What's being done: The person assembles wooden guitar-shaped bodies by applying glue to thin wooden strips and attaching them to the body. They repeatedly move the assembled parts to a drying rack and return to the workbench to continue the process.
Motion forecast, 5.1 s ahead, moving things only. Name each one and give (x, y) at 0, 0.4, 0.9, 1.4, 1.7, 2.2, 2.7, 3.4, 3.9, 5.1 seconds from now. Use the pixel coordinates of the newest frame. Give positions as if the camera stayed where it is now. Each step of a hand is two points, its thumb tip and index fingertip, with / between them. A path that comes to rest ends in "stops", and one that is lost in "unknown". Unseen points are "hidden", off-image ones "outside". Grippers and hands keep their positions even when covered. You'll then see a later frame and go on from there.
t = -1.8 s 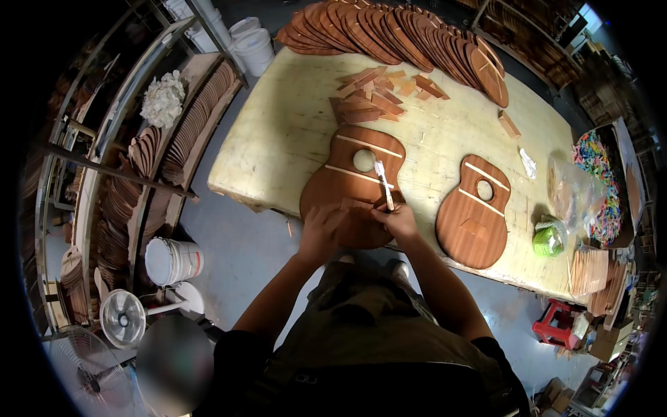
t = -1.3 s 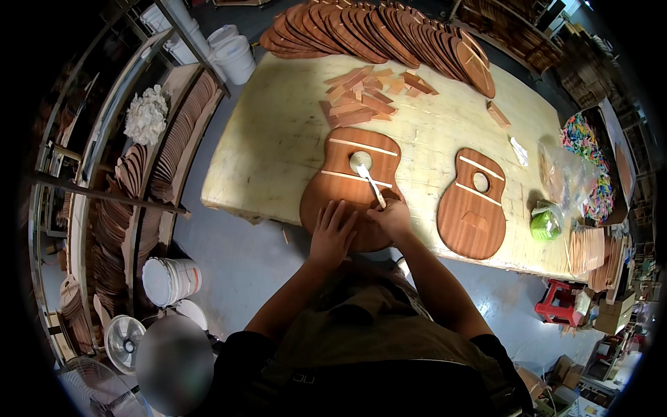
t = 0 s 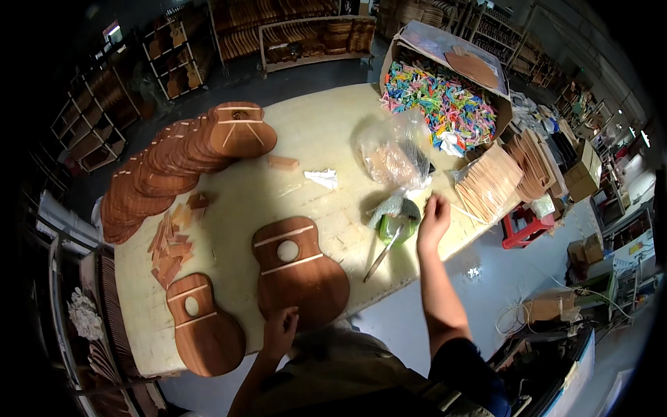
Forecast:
glue brush: (381, 255) (381, 255) (381, 255) (381, 255) (381, 255) (381, 255) (381, 255) (381, 255) (392, 250) (367, 261)
thin pale wooden strip: hidden hidden hidden (425, 154) (327, 283) (313, 309) (314, 302) (316, 309) (313, 300) (298, 283)
thin pale wooden strip: hidden hidden hidden hidden hidden hidden (315, 308) (316, 309) (314, 300) (299, 283)
thin pale wooden strip: hidden hidden hidden hidden hidden hidden hidden (316, 309) (314, 300) (299, 283)
thin pale wooden strip: hidden hidden hidden hidden hidden hidden hidden (316, 309) (314, 300) (299, 283)
left hand: (296, 317)/(294, 309) (299, 318)/(298, 312) (300, 317)/(299, 312) (301, 315)/(301, 309) (307, 329)/(309, 322) (298, 320)/(303, 310) (294, 315)/(300, 303) (299, 316)/(304, 308) (299, 305)/(299, 302) (292, 288)/(301, 286)
right hand: (428, 199)/(428, 197) (393, 160)/(393, 156) (382, 160)/(387, 150) (442, 140)/(434, 145) (322, 285)/(319, 277) (327, 301)/(325, 286) (333, 288)/(330, 282) (331, 303)/(330, 299) (388, 253)/(385, 253) (366, 270)/(365, 265)

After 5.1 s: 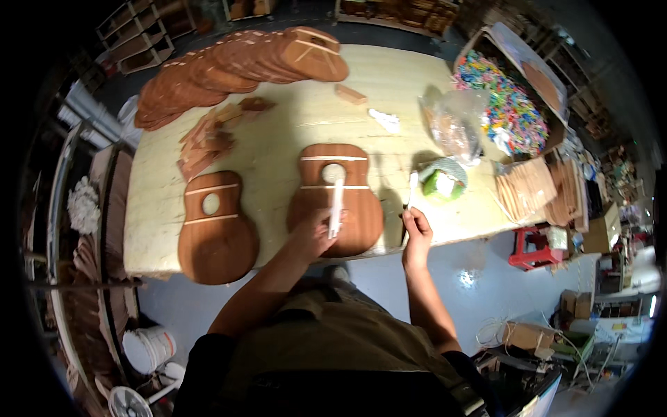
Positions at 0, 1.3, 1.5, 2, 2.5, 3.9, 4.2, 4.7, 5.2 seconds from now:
thin pale wooden strip: (337, 206) (353, 211) (351, 211) (350, 210) (348, 208) (354, 212) stops
thin pale wooden strip: (337, 206) (317, 218) (317, 216) (315, 217) (309, 215) (321, 210) (317, 214) stops
thin pale wooden strip: (337, 206) (311, 216) (311, 216) (309, 216) (304, 214) (236, 239) (239, 240) (234, 238) (233, 238)
thin pale wooden strip: (337, 206) (311, 216) (311, 216) (309, 216) (304, 214) (229, 231) (233, 229) (197, 244) (204, 242)
left hand: (329, 209)/(338, 210) (313, 228)/(311, 224) (313, 227)/(311, 223) (312, 228)/(310, 222) (305, 227)/(305, 222) (233, 247)/(237, 242) (238, 247)/(242, 238) (197, 254)/(197, 249) (207, 252)/(204, 247)
right hand: (405, 215)/(404, 211) (362, 231)/(362, 228) (359, 229)/(359, 226) (358, 222)/(360, 224) (348, 226)/(350, 220) (310, 229)/(311, 221) (247, 249)/(248, 249) (248, 258)/(247, 249) (246, 259)/(243, 251)

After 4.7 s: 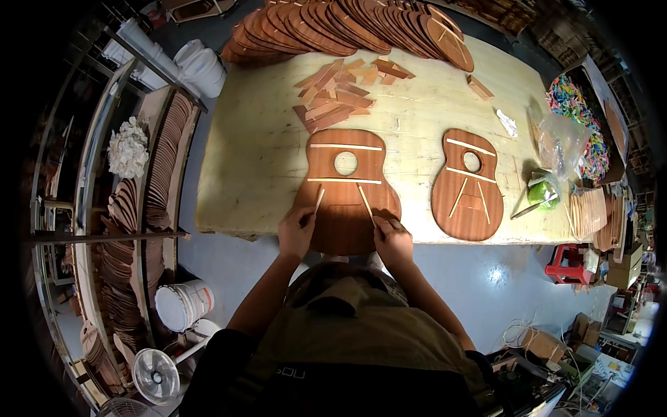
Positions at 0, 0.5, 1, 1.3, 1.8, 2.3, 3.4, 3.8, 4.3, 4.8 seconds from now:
thin pale wooden strip: (317, 205) (326, 204) (328, 202) (329, 201) (329, 200) (329, 202) (330, 200) (331, 199) (323, 209) hidden
left hand: (313, 216)/(313, 210) (324, 215)/(322, 209) (323, 215)/(324, 206) (321, 219)/(326, 206) (323, 219)/(324, 209) (323, 224)/(330, 217) (323, 222)/(327, 212) (327, 220)/(328, 215) (301, 222)/(300, 210) (370, 262)/(377, 258)
right hand: (377, 228)/(378, 218) (373, 229)/(371, 220) (369, 226)/(369, 220) (369, 223)/(371, 225) (370, 223)/(370, 220) (367, 227)/(366, 223) (369, 226)/(365, 220) (356, 226)/(355, 220) (370, 212)/(369, 205) (426, 365)/(415, 363)

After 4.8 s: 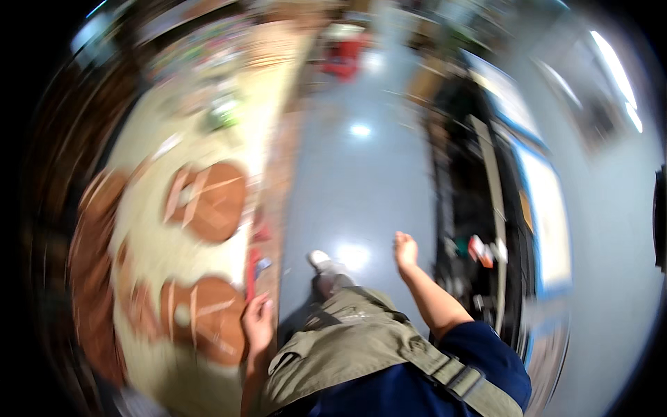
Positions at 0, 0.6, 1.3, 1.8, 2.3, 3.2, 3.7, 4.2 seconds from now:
blue-framed press lid with taped handle: hidden (526, 370) (526, 370) (524, 374) (528, 375) (535, 373) (556, 372) (565, 371)
left hand: (269, 304)/(267, 297) (361, 293)/(362, 287) (437, 299)/(437, 296) (456, 320)/(456, 319) (454, 316)/(454, 314) (504, 328)/(503, 328) (533, 360)/(545, 357) (559, 360)/(565, 359)
right hand: (398, 234)/(396, 244) (467, 320)/(462, 321) (449, 380)/(445, 380) (490, 411)/(484, 402) (490, 406)/(489, 400) (508, 416)/(511, 412) (543, 415)/(540, 414) (552, 405)/(558, 406)

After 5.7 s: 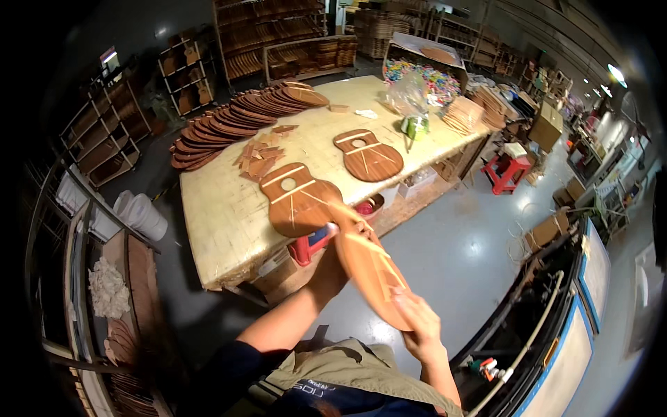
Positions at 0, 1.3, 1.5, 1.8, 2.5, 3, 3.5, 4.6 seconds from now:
braced guitar-shaped wooden top: (368, 155) (368, 155) (368, 155) (368, 155) (368, 155) (367, 158) (300, 169) (371, 204)
braced guitar-shaped wooden top: (300, 199) (300, 199) (300, 199) (300, 199) (300, 199) (300, 199) hidden (440, 255)
thin pale wooden strip: hidden hidden hidden hidden (383, 151) (383, 151) (325, 151) (370, 227)
thin pale wooden strip: hidden hidden hidden hidden (365, 160) (365, 160) (298, 170) (343, 204)
thin pale wooden strip: hidden (316, 195) (316, 195) (316, 195) (316, 195) (316, 195) hidden (447, 277)
thin pale wooden strip: hidden (293, 215) (294, 212) (294, 211) (294, 205) (294, 205) hidden (420, 263)
pair of braced guitar-shaped wooden tops: (367, 266) (291, 83) (277, 87) (273, 90) (282, 93) stops
left hand: (339, 228)/(367, 225) (298, 224)/(295, 225) (298, 220)/(294, 220) (305, 214)/(301, 214) (353, 185)/(344, 185) (357, 178)/(351, 183) (276, 195)/(271, 192) (320, 197)/(325, 192)
right hand: (412, 318)/(406, 298) (294, 97)/(294, 88) (280, 98)/(279, 90) (280, 106)/(277, 93) (389, 137)/(391, 138) (399, 156)/(400, 153) (362, 165)/(356, 164) (452, 303)/(467, 295)

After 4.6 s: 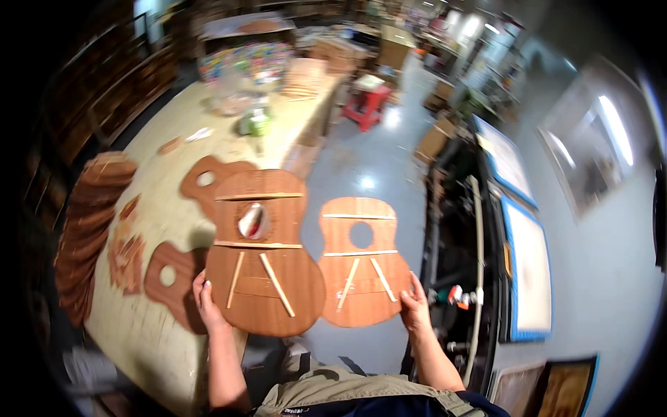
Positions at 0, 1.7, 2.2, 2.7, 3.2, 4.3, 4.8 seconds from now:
blue-framed press lid with taped handle: (563, 391) (523, 412) (521, 401) (521, 408) (520, 394) hidden hidden
left hand: (209, 285)/(209, 274) (433, 343)/(436, 333) (427, 360)/(435, 333) (383, 343)/(385, 316) (264, 309)/(243, 295) (197, 207)/(189, 206) (202, 202)/(193, 201)
right hand: (400, 295)/(408, 275) outside outside outside (478, 416)/(497, 407) (295, 97)/(296, 85) (287, 100)/(289, 97)

